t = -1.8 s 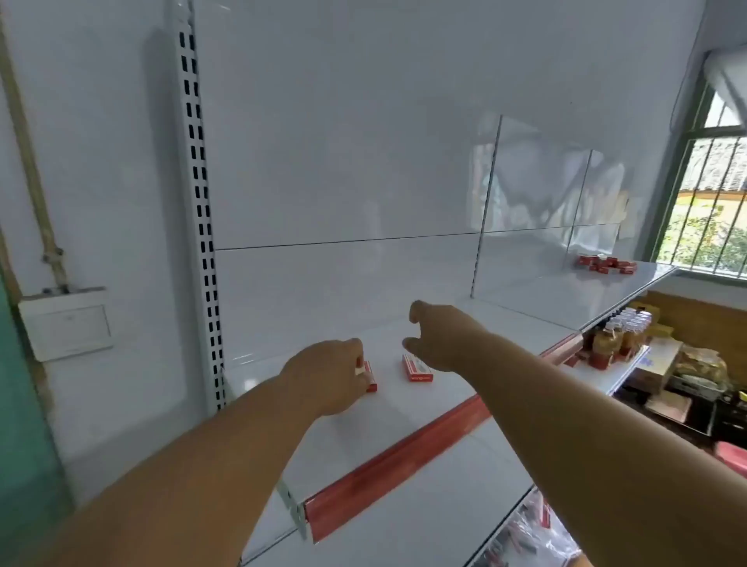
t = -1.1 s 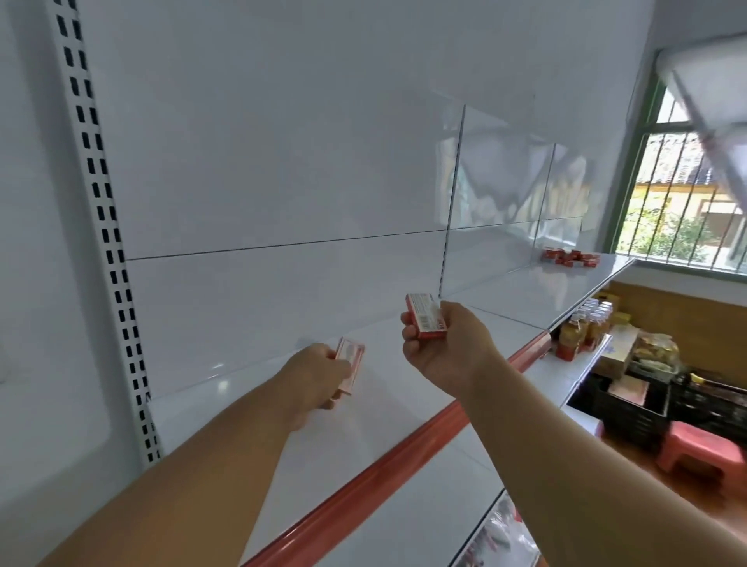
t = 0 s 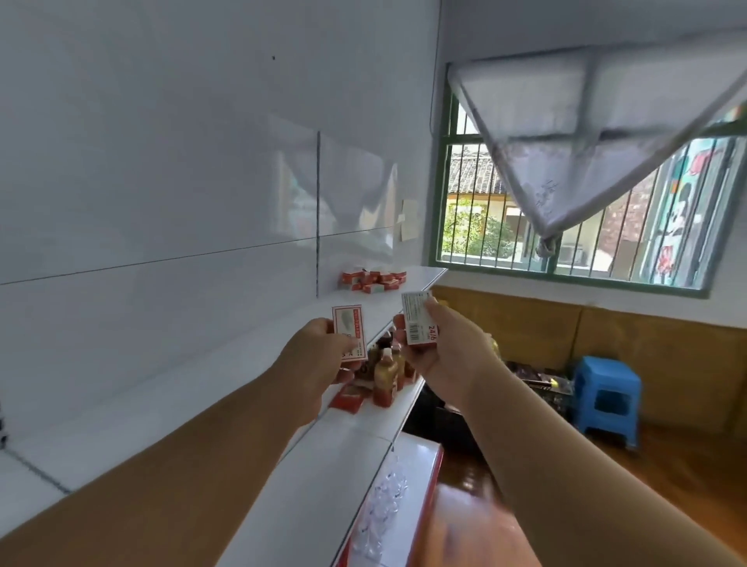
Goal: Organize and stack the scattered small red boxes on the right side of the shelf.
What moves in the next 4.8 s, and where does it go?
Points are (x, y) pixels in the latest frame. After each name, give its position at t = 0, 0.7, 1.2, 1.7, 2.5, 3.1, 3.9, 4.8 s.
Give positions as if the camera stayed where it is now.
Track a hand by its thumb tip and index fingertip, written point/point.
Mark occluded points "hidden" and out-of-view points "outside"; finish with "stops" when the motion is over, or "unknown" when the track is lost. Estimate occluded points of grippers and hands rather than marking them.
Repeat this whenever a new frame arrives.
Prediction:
red-bordered staple box: (349, 332) (463, 270) (422, 248) (400, 250) hidden hidden hidden hidden
red-bordered staple box: (419, 318) (491, 257) (436, 246) (393, 254) (371, 277) stops
red-bordered staple box: hidden hidden hidden hidden hidden (380, 269) (394, 259) (406, 253)
left hand: (351, 340)/(351, 327) (466, 270)/(466, 266) (425, 248)/(422, 247) (401, 251)/(394, 247) (393, 257)/(391, 255) (380, 266)/(372, 261) (392, 259)/(391, 256) (408, 255)/(401, 249)
right hand: (424, 304)/(410, 310) (491, 249)/(486, 254) (437, 242)/(435, 244) (400, 248)/(399, 248) (391, 255)/(391, 257) (392, 268)/(387, 268) (400, 267)/(396, 269) (414, 254)/(417, 250)

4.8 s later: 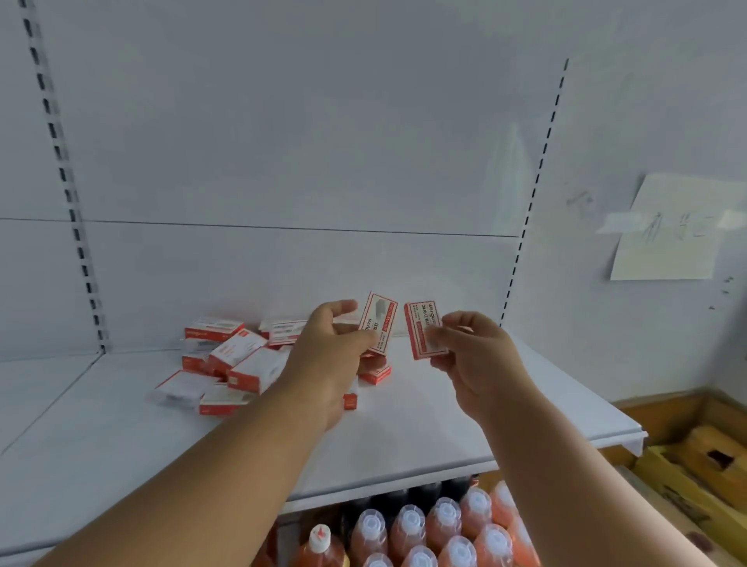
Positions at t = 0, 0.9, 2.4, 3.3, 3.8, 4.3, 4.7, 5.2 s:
red-bordered staple box: (376, 324) (485, 340) (479, 340) stops
red-bordered staple box: (425, 329) (503, 338) stops
red-bordered staple box: hidden hidden (216, 327) (204, 289) (387, 301) (532, 369) (514, 370) (511, 366)
red-bordered staple box: hidden hidden (279, 332) (249, 292) (439, 307) (589, 350) (538, 359) (533, 362)
left hand: (372, 332)/(362, 306) (481, 336)/(478, 340) (190, 315)/(176, 315) (197, 298)/(193, 274) (383, 312)/(380, 287) (534, 375)/(530, 339) (519, 360)/(509, 359) (513, 358)/(496, 349)
right hand: (428, 335)/(441, 327) (513, 328)/(522, 329) (295, 326)/(280, 317) (244, 303)/(263, 277) (438, 315)/(465, 280) (594, 353)/(594, 326) (543, 354)/(536, 342) (534, 348)/(532, 339)

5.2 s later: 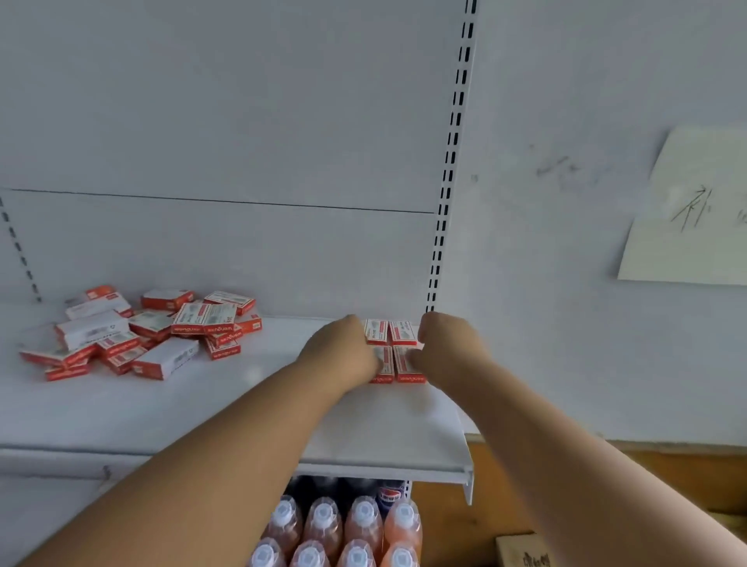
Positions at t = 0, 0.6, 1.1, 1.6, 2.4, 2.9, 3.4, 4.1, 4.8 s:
white box with red ends: (98, 306) (98, 306) (98, 306) (104, 311) outside outside stops
white box with red ends: (91, 330) (91, 330) (93, 324) (141, 266) outside outside outside stops
white box with red ends: (40, 341) (40, 341) (40, 341) (40, 341) (40, 341) (40, 341) (40, 341) (35, 314) outside
left hand: (376, 354)/(364, 342) (186, 362)/(181, 344) (25, 327)/(34, 313) (80, 312)/(84, 299) outside outside outside outside/(19, 299) outside
right hand: (416, 347)/(422, 337) (211, 318)/(210, 309) (49, 324)/(100, 299) (153, 243)/(126, 264) outside outside (12, 279)/(20, 286) (17, 293)/(26, 306) (73, 291)/(98, 279)

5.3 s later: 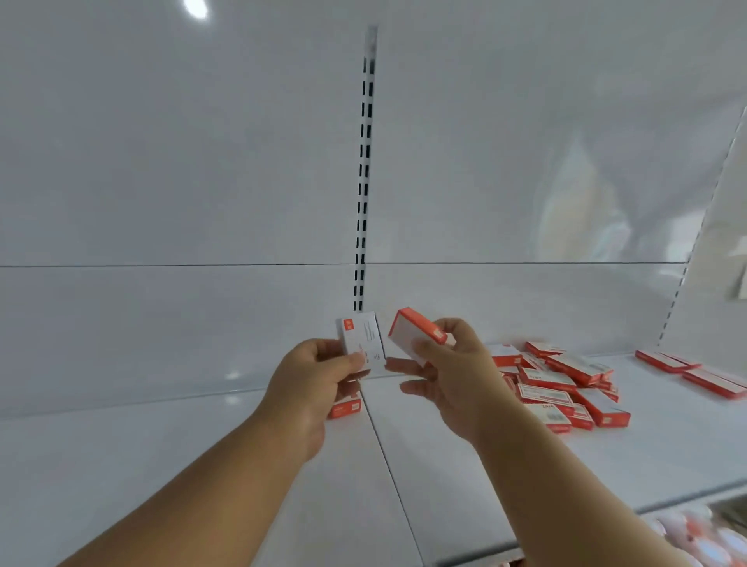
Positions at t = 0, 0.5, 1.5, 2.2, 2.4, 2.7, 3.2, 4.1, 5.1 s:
white box with red ends: (362, 344) (335, 370) hidden (312, 443) stops
white box with red ends: (417, 334) (386, 375) hidden (349, 437) stops
red-bordered staple box: (546, 417) (546, 417) hidden (526, 408) (506, 380) (496, 364) (511, 361) (739, 383) (664, 357)
red-bordered staple box: hidden hidden hidden hidden (537, 396) (533, 367) (570, 367) outside (686, 353)
left hand: (359, 357)/(354, 348) (329, 390)/(321, 380) (395, 411)/(397, 395) (539, 419)/(522, 391) (499, 368)/(506, 381) (488, 359)/(498, 371) (513, 367)/(516, 363) outside (675, 345)/(666, 341)
right hand: (412, 346)/(420, 333) (388, 376)/(396, 356) (441, 382)/(453, 396) (546, 387)/(524, 382) (544, 393)/(521, 382) (527, 377)/(524, 351) (576, 365)/(569, 347) outside (689, 331)/(683, 331)

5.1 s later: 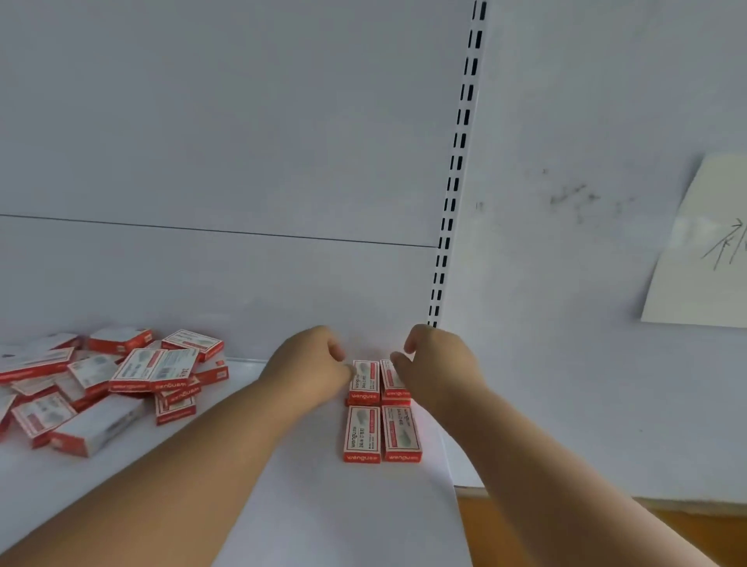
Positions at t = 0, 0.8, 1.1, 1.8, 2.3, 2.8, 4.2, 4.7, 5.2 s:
red-bordered staple box: (35, 365) (35, 365) (35, 365) (8, 365) (5, 331) outside (362, 426) stops
red-bordered staple box: outside outside outside (36, 325) (38, 318) (32, 304) (398, 427) stops
left hand: (355, 365)/(343, 358) outside outside outside outside outside (351, 404)/(325, 415) (150, 403)/(125, 413) (121, 352)/(120, 348)
right hand: (399, 349)/(409, 348) (21, 351)/(27, 348) outside (19, 333)/(12, 316) (0, 342)/(15, 311) (18, 318)/(31, 293) (414, 399)/(424, 400) (182, 340)/(187, 345) (167, 352)/(197, 352)

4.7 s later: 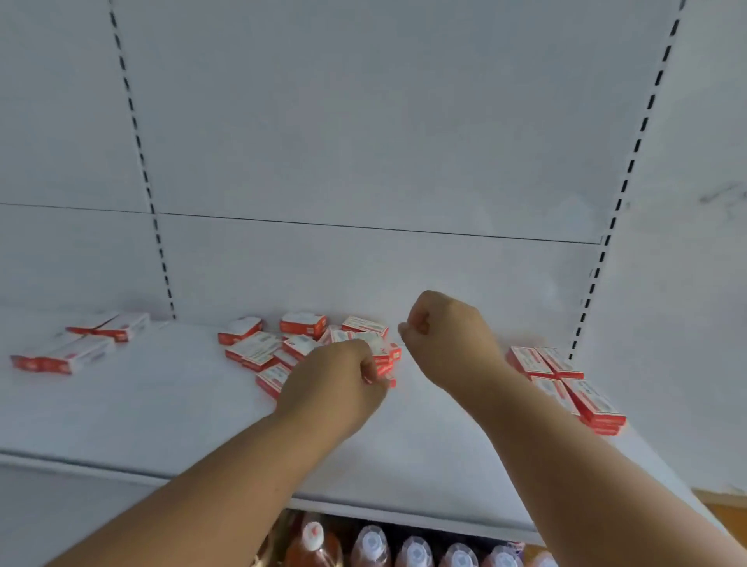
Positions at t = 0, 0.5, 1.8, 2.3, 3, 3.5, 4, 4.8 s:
red-bordered staple box: (341, 346) (340, 346) (322, 308) (394, 310) (528, 355) stops
red-bordered staple box: (367, 346) (364, 345) (345, 317) (424, 286) (567, 358) (562, 357) stops
left hand: (387, 372)/(373, 378) (335, 331)/(320, 329) (315, 308)/(312, 274) (386, 319)/(389, 285) (531, 356)/(527, 336) (459, 342)/(460, 322) (282, 328)/(300, 316) (263, 303)/(273, 291)
right hand: (408, 321)/(412, 326) (361, 333)/(379, 335) (357, 325)/(354, 308) (431, 281)/(437, 270) (556, 340)/(567, 342) (481, 305)/(485, 303) (343, 324)/(342, 318) (305, 315)/(303, 298)

